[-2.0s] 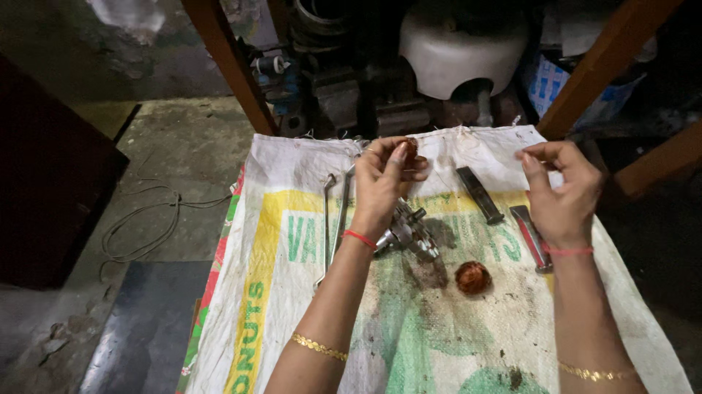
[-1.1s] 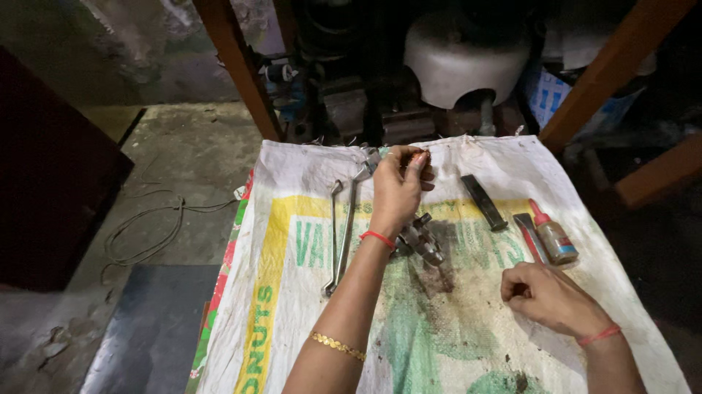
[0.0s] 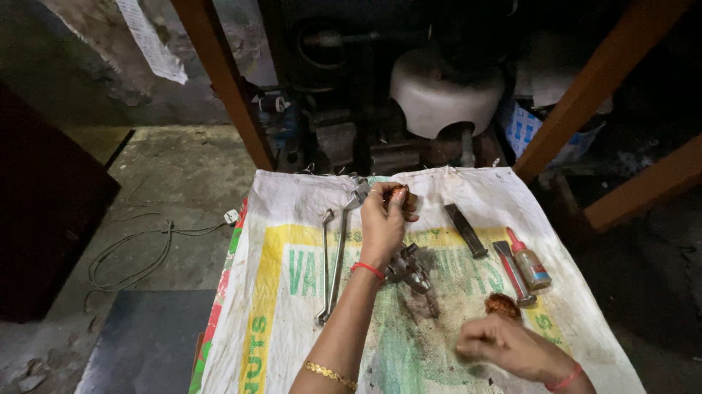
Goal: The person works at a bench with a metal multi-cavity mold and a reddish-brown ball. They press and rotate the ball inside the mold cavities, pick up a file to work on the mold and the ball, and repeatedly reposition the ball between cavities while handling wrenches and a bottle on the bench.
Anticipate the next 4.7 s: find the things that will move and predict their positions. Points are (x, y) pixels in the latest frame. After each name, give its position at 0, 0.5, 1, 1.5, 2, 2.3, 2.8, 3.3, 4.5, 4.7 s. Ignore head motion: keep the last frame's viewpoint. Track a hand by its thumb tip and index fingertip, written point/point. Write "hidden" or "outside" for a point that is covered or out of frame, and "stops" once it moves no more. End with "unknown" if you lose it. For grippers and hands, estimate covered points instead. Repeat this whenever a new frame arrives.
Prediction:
small copper wire coil: (398, 195) (400, 193) (398, 189) (395, 189) (383, 187) (387, 186) (387, 187) (386, 187) (422, 201) (414, 205)
left hand: (402, 191)/(403, 189) (401, 188)/(402, 187) (400, 187)/(401, 185) (396, 185)/(396, 185) (389, 182)/(389, 183) (390, 182)/(389, 182) (389, 181)/(390, 182) (392, 182)/(391, 182) (417, 199)/(423, 193) (416, 207)/(416, 199)
right hand: (460, 350)/(469, 364) (433, 256)/(428, 261) (462, 253)/(465, 241) (464, 254)/(464, 268) (549, 254)/(534, 256) (489, 253)/(496, 258) (433, 244)/(436, 224) (649, 233)/(646, 228) (440, 215)/(433, 217) (424, 242)/(423, 241)

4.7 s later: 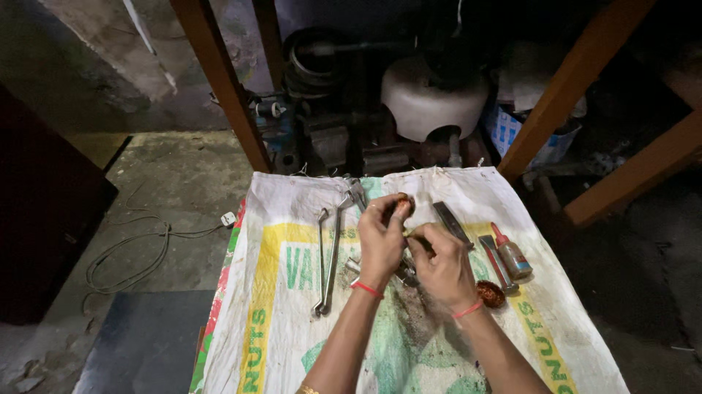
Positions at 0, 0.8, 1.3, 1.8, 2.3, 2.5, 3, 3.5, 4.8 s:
small copper wire coil: (405, 205) (411, 225) (397, 209) (391, 211) (391, 235) (390, 245) (397, 233) (417, 243) (376, 217)
round slotted metal mold: (406, 268) (406, 268) (406, 268) (406, 268) (406, 268) (406, 268) (406, 268) (390, 254) (400, 250)
left hand: (406, 206)/(407, 199) (403, 225)/(408, 217) (399, 215)/(399, 204) (392, 217)/(391, 204) (386, 242)/(382, 243) (387, 236)/(389, 239) (396, 227)/(393, 221) (434, 283)/(355, 227) (387, 223)/(384, 208)
right hand: (414, 238)/(414, 239) (414, 230)/(411, 230) (416, 225)/(416, 225) (400, 249)/(393, 233) (393, 250)/(393, 245) (402, 239)/(397, 236) (400, 243)/(396, 217) (420, 239)/(411, 247) (437, 219)/(421, 227)

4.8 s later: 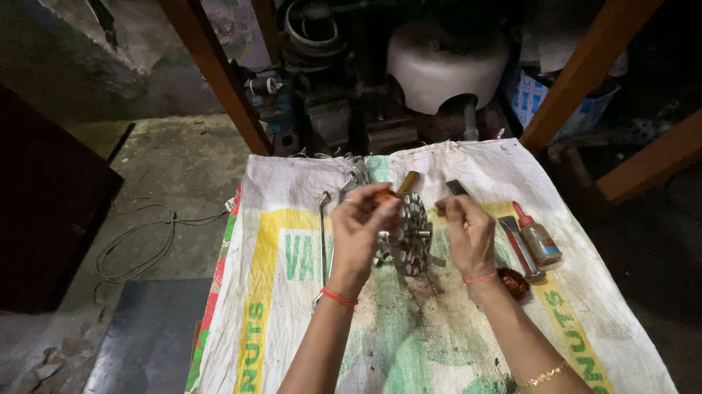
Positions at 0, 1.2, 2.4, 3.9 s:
small copper wire coil: (384, 199) (347, 177) hidden (324, 177)
round slotted metal mold: (410, 234) (400, 236) stops
left hand: (395, 205)/(392, 190) (337, 176)/(349, 176) (338, 203)/(336, 195) (333, 179)/(332, 171)
right hand: (451, 200)/(434, 208) (415, 231)/(419, 234) (411, 226)/(416, 232) (410, 224)/(416, 230)

